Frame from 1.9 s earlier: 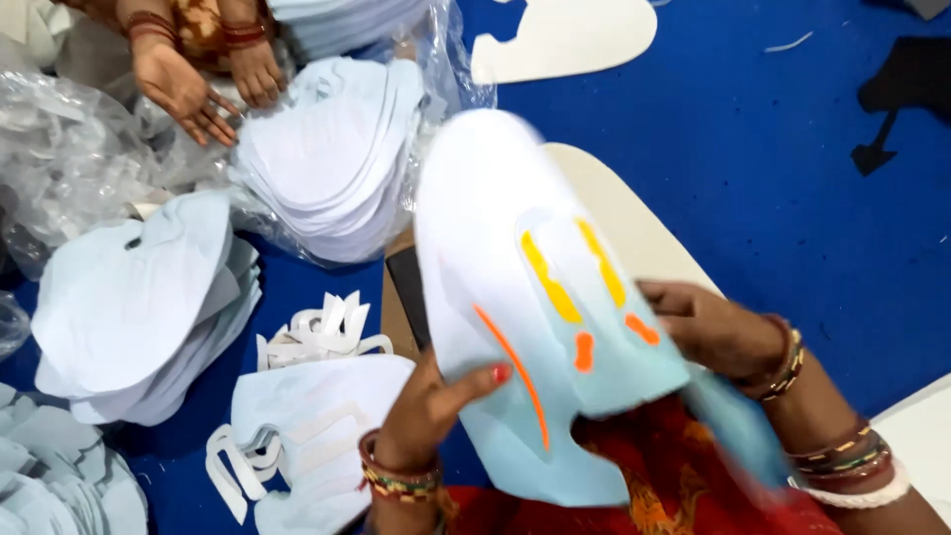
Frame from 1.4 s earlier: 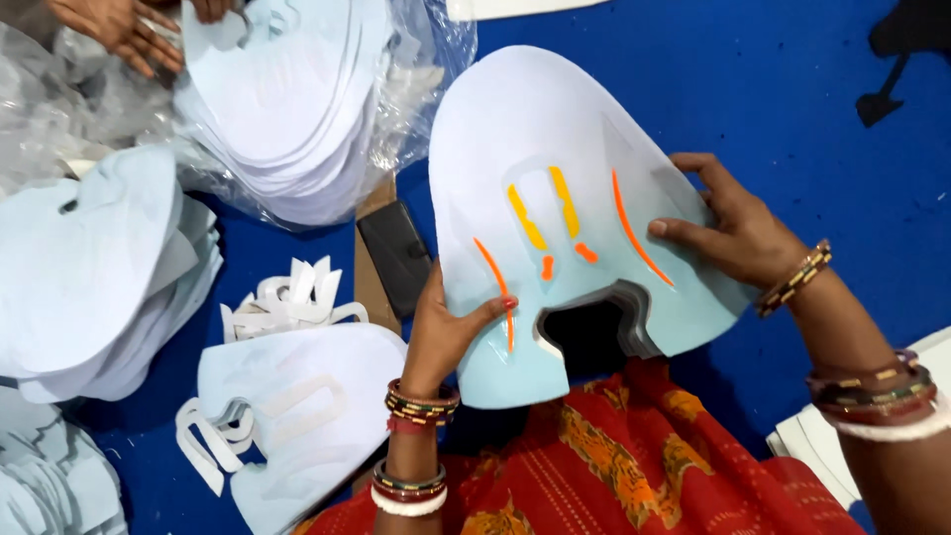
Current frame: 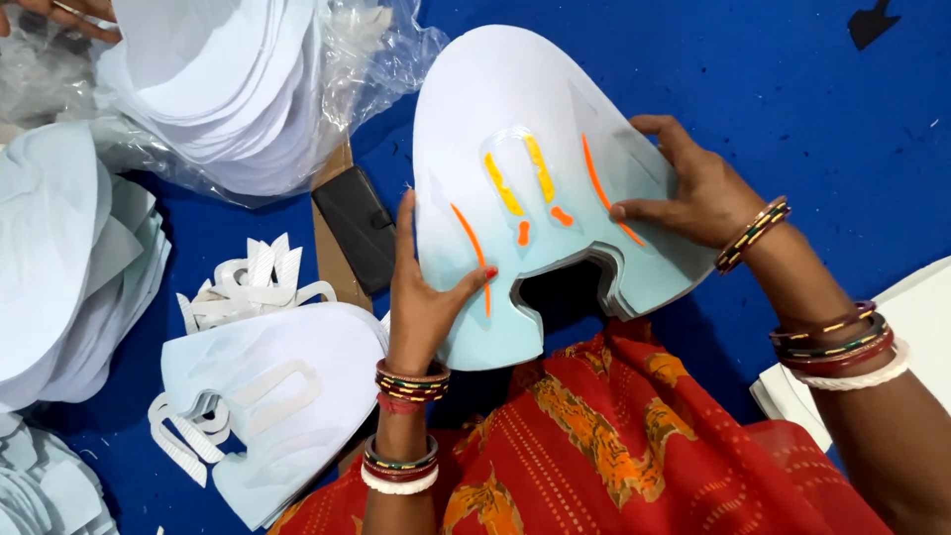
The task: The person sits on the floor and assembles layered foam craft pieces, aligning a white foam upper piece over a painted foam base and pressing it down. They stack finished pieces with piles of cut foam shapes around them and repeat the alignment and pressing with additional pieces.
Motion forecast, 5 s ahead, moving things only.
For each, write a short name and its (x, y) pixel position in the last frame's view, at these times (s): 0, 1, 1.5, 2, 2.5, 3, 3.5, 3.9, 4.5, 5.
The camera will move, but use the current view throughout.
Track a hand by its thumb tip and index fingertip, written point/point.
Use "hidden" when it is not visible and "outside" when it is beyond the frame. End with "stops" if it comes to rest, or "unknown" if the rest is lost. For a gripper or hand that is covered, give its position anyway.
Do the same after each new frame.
left hand: (493, 276)/(405, 190) (482, 306)/(468, 263) (484, 311)/(470, 264) (487, 311)/(467, 256) (485, 309)/(467, 253) (491, 319)/(471, 254) (496, 312)/(468, 268) (513, 302)/(487, 244) (585, 312)/(620, 235) (636, 311)/(627, 241)
right hand: (612, 219)/(635, 126) (642, 247)/(633, 211) (643, 245)/(634, 212) (651, 234)/(634, 187) (646, 236)/(624, 183) (648, 237)/(625, 188) (659, 262)/(631, 181) (664, 246)/(647, 207) (667, 265)/(641, 238) (653, 285)/(669, 270)

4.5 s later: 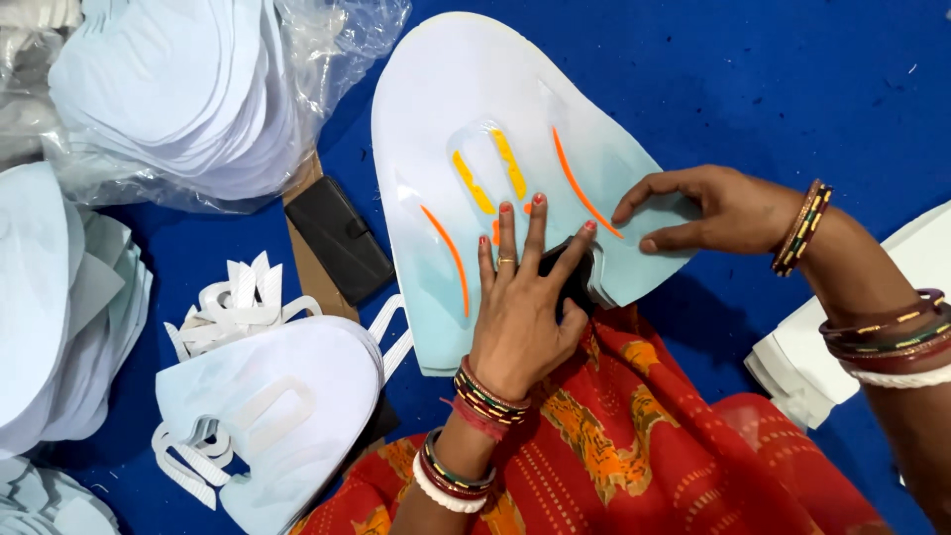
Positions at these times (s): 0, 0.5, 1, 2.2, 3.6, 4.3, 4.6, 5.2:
white and mint shoe upper with orange stripes: (489, 174) (488, 180) (499, 176) (479, 195) (490, 188) (496, 182) (507, 193) (509, 192)
left hand: (565, 305)/(588, 223) (618, 297)/(598, 227) (619, 292)/(605, 221) (525, 297)/(456, 230) (491, 239)/(436, 188) (511, 237)/(426, 183) (423, 164)/(383, 146) (423, 171)/(403, 161)
right hand: (643, 246)/(615, 221) (634, 266)/(650, 249) (647, 258)/(625, 248) (593, 259)/(595, 181) (419, 115)/(414, 105) (463, 90)/(455, 44) (488, 65)/(491, 50) (458, 63)/(473, 57)

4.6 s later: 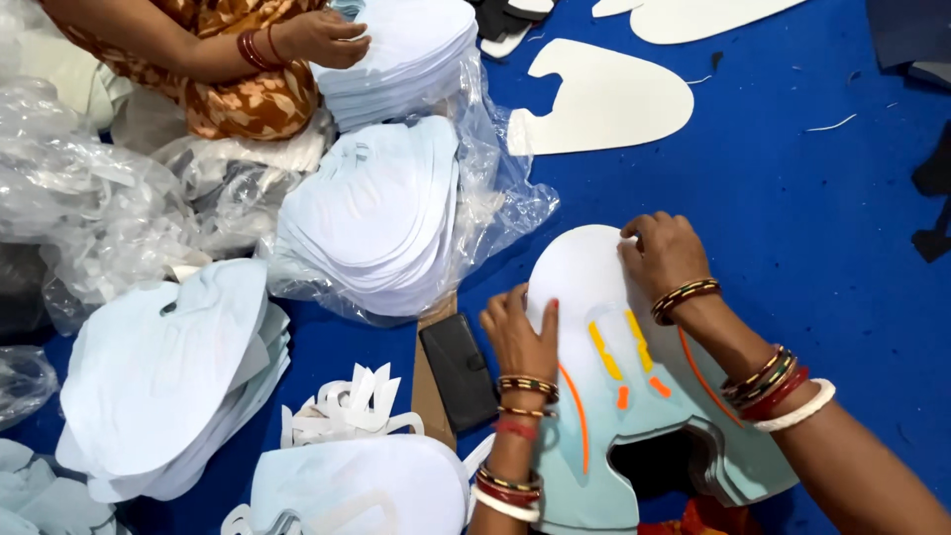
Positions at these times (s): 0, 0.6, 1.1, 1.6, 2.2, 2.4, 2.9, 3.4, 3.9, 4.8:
white and mint shoe upper with orange stripes: (621, 349) (619, 350) (615, 360) (618, 355) (617, 347) (629, 348) (630, 347) (626, 336) (603, 330) (569, 293)
left hand: (555, 306)/(523, 283) (542, 309)/(527, 297) (548, 317)/(538, 294) (576, 333)/(541, 296) (611, 334)/(562, 278) (630, 315)/(617, 263) (634, 316)/(616, 264) (625, 316)/(593, 267) (592, 319)/(528, 288) (415, 401)/(422, 379)
right hand: (626, 246)/(629, 235) (608, 240)/(616, 237) (574, 292)/(573, 263) (538, 309)/(535, 256) (665, 273)/(668, 254) (672, 271)/(674, 268) (674, 264)/(685, 249) (651, 279)/(679, 246) (646, 294)/(686, 252) outside

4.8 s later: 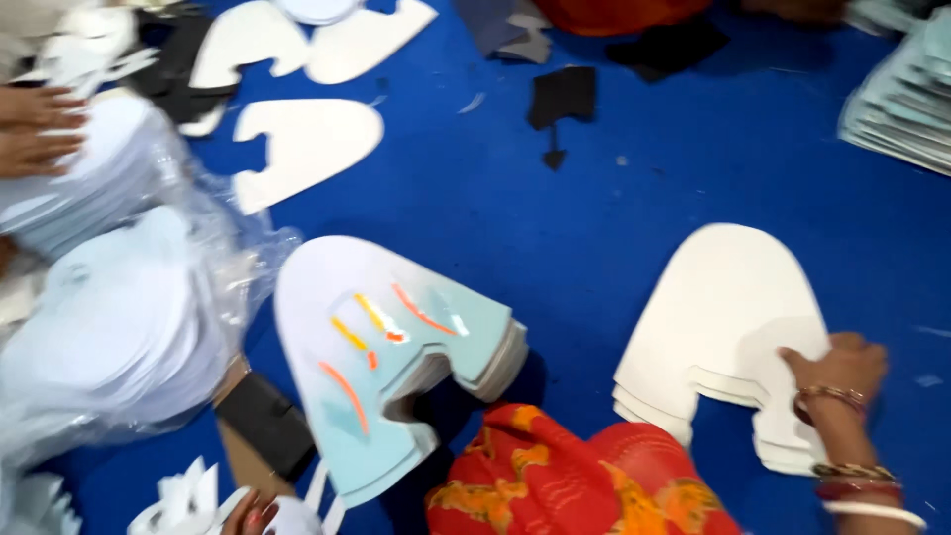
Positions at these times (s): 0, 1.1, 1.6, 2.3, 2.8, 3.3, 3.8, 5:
cream foam cutout sheet: (728, 320) (342, 356) (366, 348) (378, 327) stops
white and mint shoe upper with orange stripes: (297, 520) (297, 520) (297, 520) outside outside outside outside (361, 347)
left hand: (256, 523)/(259, 495) (387, 426)/(264, 419) (392, 433)/(286, 416) outside outside outside outside (299, 467)/(275, 435)
right hand: (781, 352)/(845, 342) (421, 342)/(436, 285) (459, 343)/(470, 285) outside outside outside outside (402, 326)/(417, 266)

